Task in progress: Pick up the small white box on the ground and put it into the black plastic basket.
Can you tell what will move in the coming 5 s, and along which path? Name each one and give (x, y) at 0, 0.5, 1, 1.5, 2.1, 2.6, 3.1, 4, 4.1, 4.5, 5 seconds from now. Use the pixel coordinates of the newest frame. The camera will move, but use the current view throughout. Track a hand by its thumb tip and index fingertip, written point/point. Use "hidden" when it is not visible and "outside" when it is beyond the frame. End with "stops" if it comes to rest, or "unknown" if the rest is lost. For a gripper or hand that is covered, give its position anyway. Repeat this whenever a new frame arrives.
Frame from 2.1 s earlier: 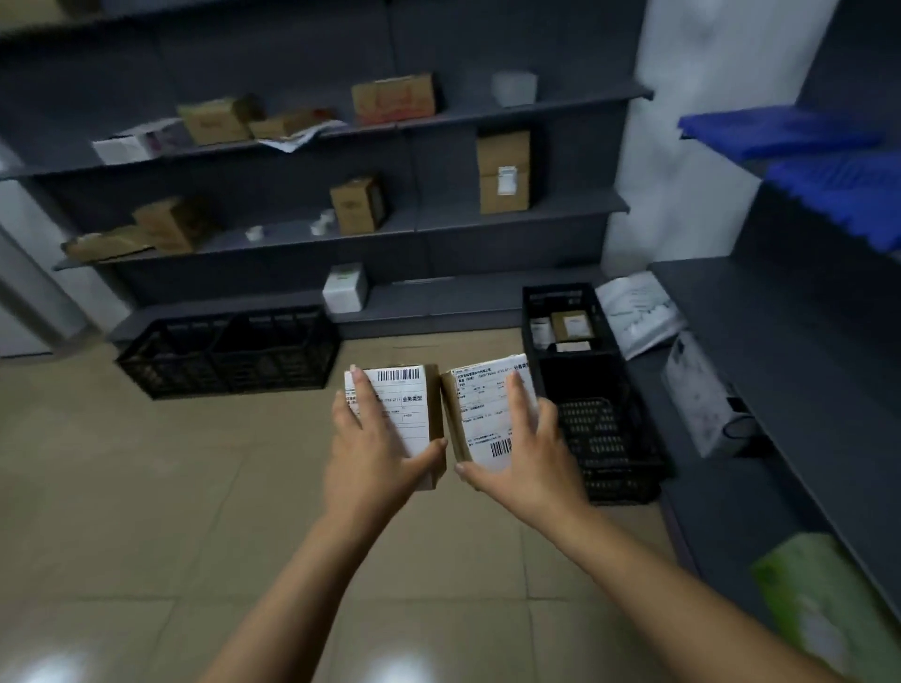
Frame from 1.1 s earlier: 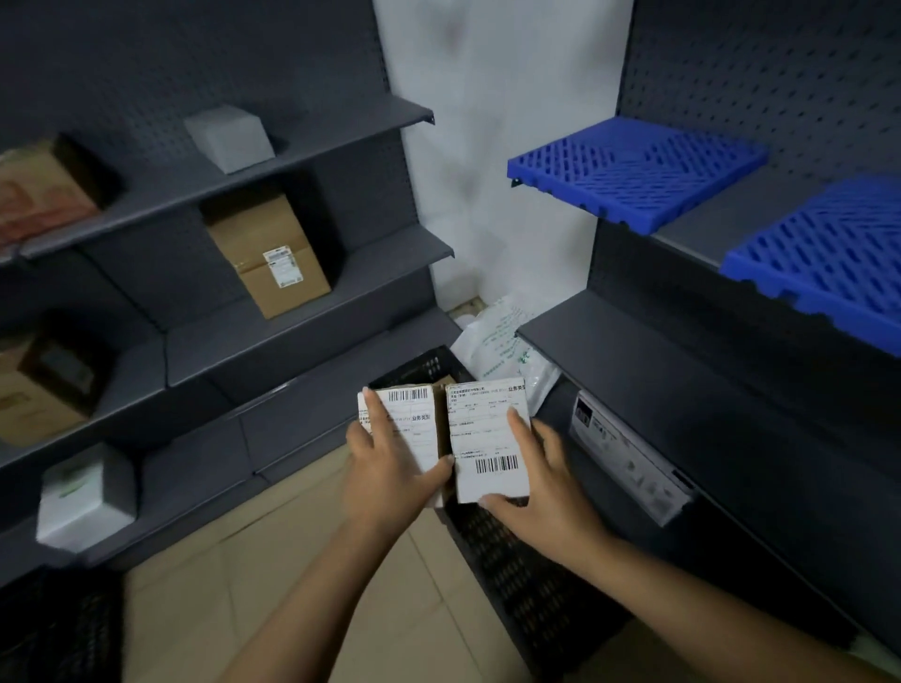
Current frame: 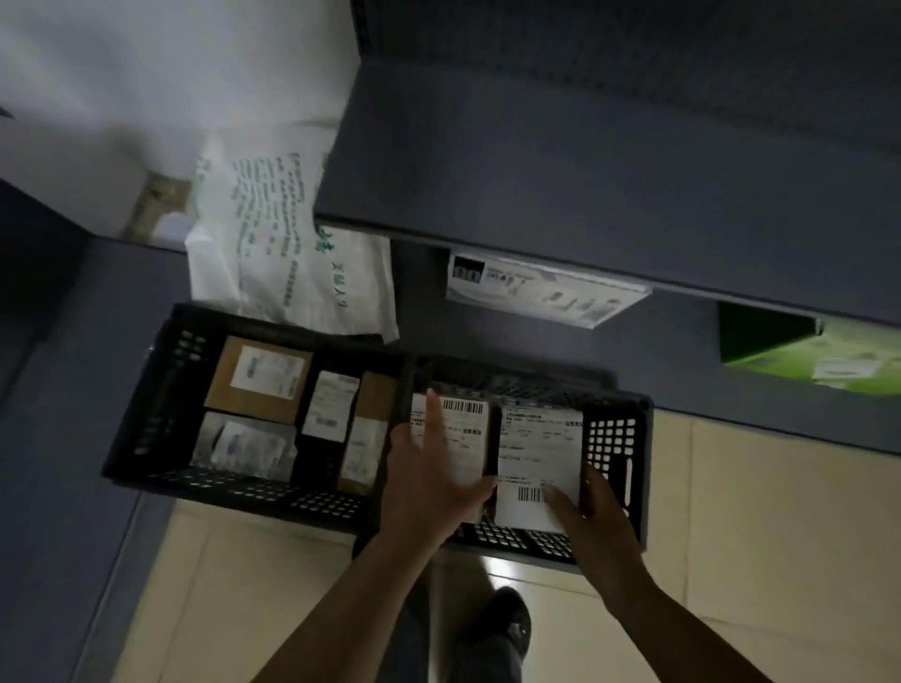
small brown box with white shipping label: (450, 451) (450, 434) (442, 408) (449, 412) (449, 412) hidden hidden hidden hidden hidden hidden
small brown box with white shipping label: (539, 466) (493, 448) (477, 419) (489, 416) (489, 416) hidden hidden hidden hidden hidden hidden
left hand: (503, 474)/(424, 386) (472, 451)/(438, 410) (459, 423)/(437, 396) (465, 436)/(440, 408) (637, 488)/(610, 416) unknown
right hand: (547, 490)/(559, 457) (494, 455)/(504, 444) (482, 431)/(489, 420) (497, 435)/(508, 423) (749, 538)/(749, 493) unknown

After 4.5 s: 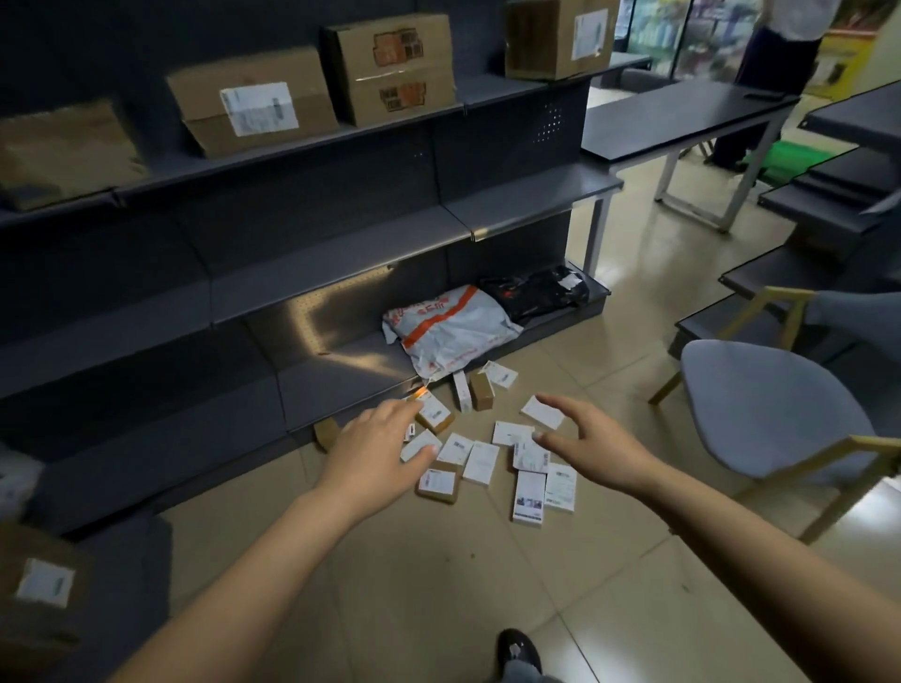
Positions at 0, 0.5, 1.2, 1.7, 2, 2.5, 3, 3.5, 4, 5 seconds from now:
small flat brown box with white label: (531, 456) (531, 456) (531, 456) (531, 456) (531, 456) (531, 456) (531, 456) (518, 447) (488, 447) (414, 419)
left hand: (440, 438)/(424, 391) (416, 337)/(409, 312) (448, 324)/(447, 313) (464, 386)/(460, 377) (460, 410)/(456, 401) (473, 402)/(470, 392) (478, 427)/(475, 413) (459, 450)/(461, 436) (439, 469)/(440, 454) (414, 419)/(415, 419)
right hand: (534, 430)/(535, 388) (512, 338)/(520, 321) (516, 357)/(531, 350) (521, 408)/(532, 399) (518, 431)/(531, 421) (523, 429)/(537, 418) (527, 459)/(530, 433) (517, 467)/(529, 438) (485, 465)/(497, 435) (413, 436)/(419, 408)

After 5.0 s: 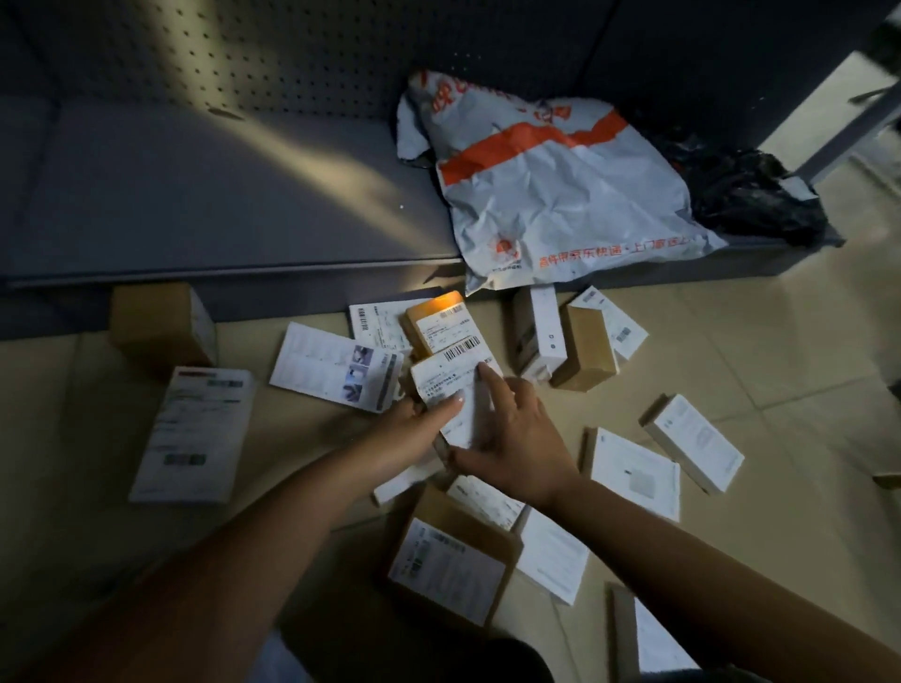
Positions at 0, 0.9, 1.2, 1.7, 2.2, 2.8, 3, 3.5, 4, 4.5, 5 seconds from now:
small flat brown box with white label: (456, 390) (406, 383) (407, 374) (439, 371) (447, 384) (419, 385) (403, 387) (443, 401) (477, 430) hidden hidden
small brown cardboard box with white label: (586, 346) (586, 346) (586, 346) (583, 341) (573, 351) (564, 347) (577, 358) (526, 397) (578, 395) hidden hidden
left hand: (459, 395)/(450, 387) (451, 382)/(377, 343) (455, 376)/(380, 330) (485, 373)/(407, 326) (489, 388)/(415, 338) (460, 393)/(386, 333) (444, 390)/(372, 336) (493, 405)/(414, 352) (539, 417)/(431, 392) unknown
right hand: (441, 451)/(479, 360) (535, 399)/(552, 375) (589, 381)/(614, 380) (575, 360)/(600, 374) (550, 377)/(584, 380) (538, 370)/(587, 366) (541, 389)/(607, 366) (492, 440)/(567, 376) (542, 457)/(597, 360) unknown

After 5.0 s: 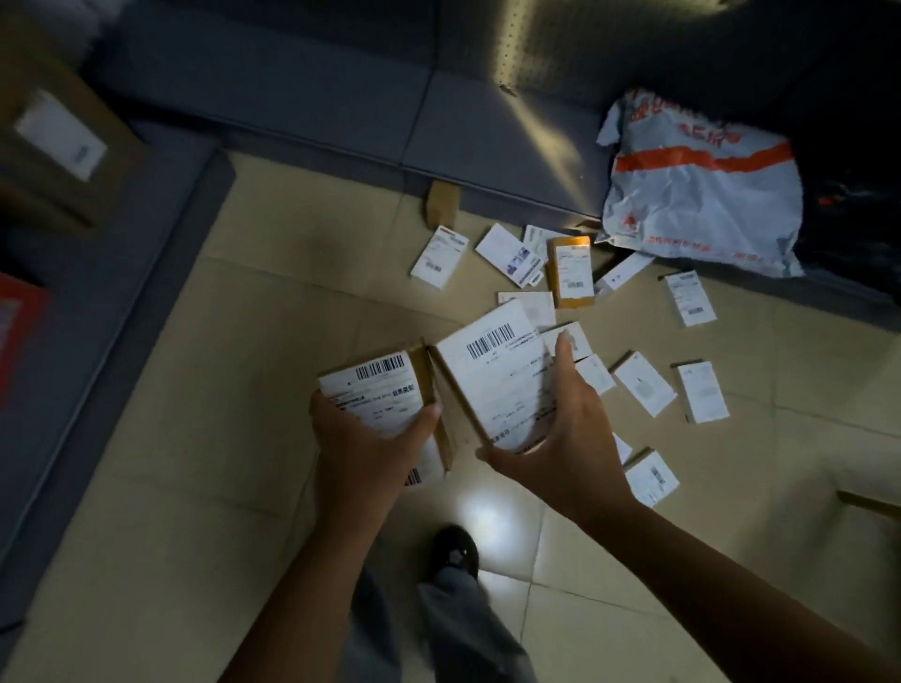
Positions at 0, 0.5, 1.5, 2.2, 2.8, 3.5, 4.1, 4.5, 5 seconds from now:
small flat brown box with white label: (384, 418) outside hidden hidden outside outside outside outside outside
small brown cardboard box with white label: (500, 375) outside outside hidden outside outside outside outside outside
left hand: (437, 412)/(342, 379) outside unknown
right hand: (470, 449)/(560, 327) outside unknown

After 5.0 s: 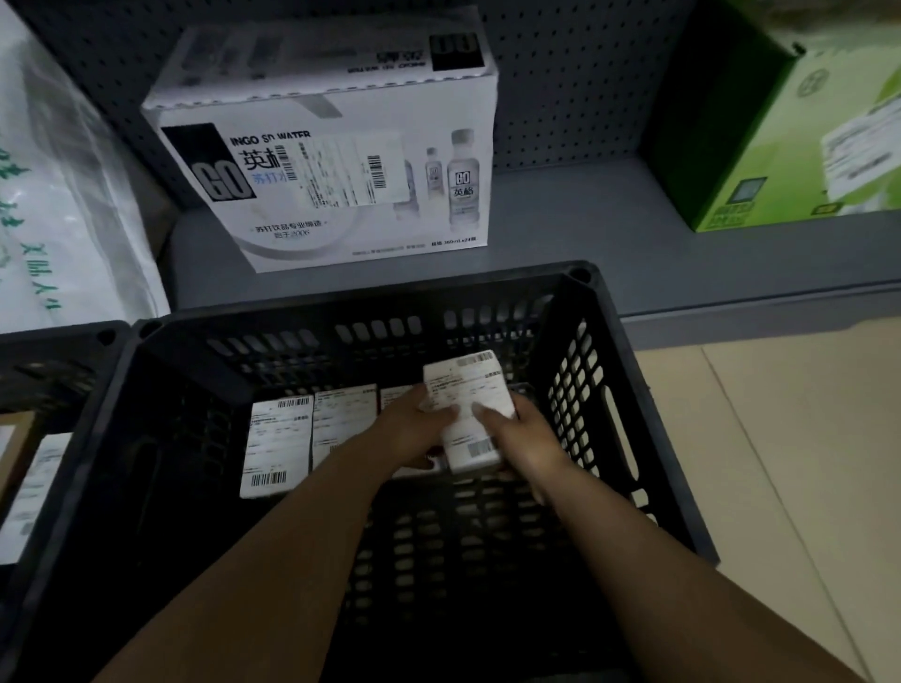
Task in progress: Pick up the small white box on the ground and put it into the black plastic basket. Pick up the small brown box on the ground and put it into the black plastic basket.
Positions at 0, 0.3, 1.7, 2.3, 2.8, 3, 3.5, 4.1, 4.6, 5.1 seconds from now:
small flat brown box with white label: (470, 410) (503, 417) (468, 413) (481, 412) (482, 411) (483, 412) (486, 412) (486, 412) (486, 412) hidden
small brown cardboard box with white label: (403, 408) (414, 416) (402, 424) (415, 425) (413, 421) (418, 420) (418, 420) (418, 420) (418, 420) hidden
left hand: (463, 402)/(450, 387) (461, 446)/(438, 410) (344, 514)/(306, 452) (355, 513)/(315, 444) (366, 486)/(329, 430) (376, 493)/(344, 434) (377, 480)/(343, 427) (430, 378)/(411, 281) unknown
right hand: (476, 406)/(481, 393) (502, 412)/(513, 408) (432, 489)/(413, 432) (450, 489)/(430, 423) (440, 482)/(430, 409) (466, 464)/(465, 402) (464, 462)/(462, 397) (478, 408)/(491, 299) unknown

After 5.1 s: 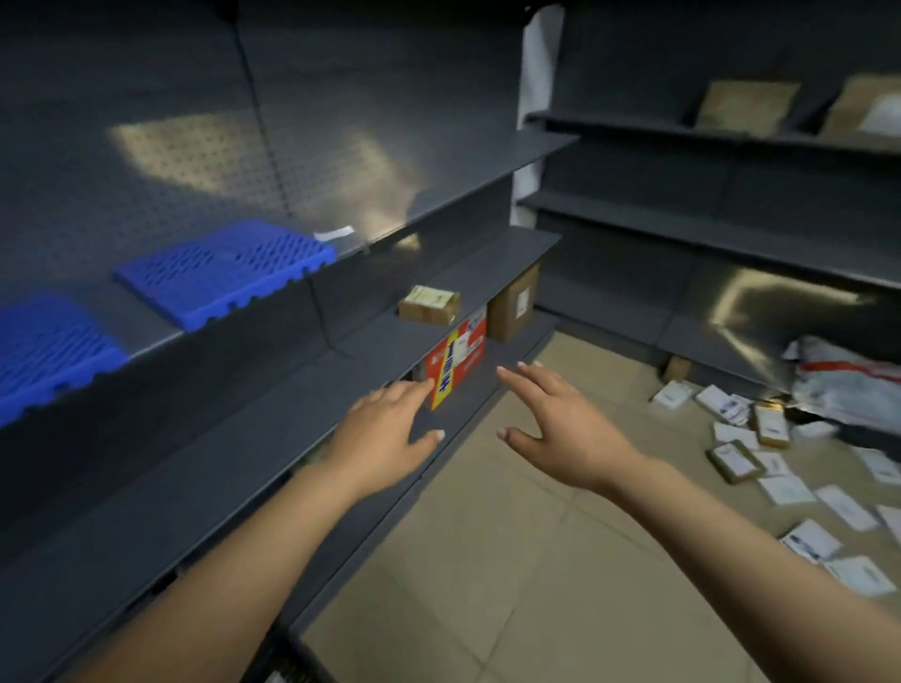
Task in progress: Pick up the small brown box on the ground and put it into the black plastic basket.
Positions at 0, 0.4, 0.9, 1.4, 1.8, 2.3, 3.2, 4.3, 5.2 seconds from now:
small taped brown box with label: (677, 369) (677, 369) (677, 369) (677, 369) (677, 369) (677, 369) (677, 369) (670, 368) (697, 371)
left hand: (443, 425)/(433, 372) (535, 328)/(534, 289) (626, 298)/(629, 271) (682, 275)/(681, 258) (706, 246)/(707, 233) (718, 246)/(715, 238) (687, 328)/(676, 321) (679, 374)/(668, 351) (699, 358)/(698, 349)
right hand: (495, 425)/(496, 357) (581, 337)/(593, 291) (687, 318)/(705, 287) (755, 295)/(768, 276) (761, 268)/(780, 253) (778, 263)/(800, 250) (704, 347)/(716, 344) (714, 390)/(728, 383) (696, 367)/(707, 363)

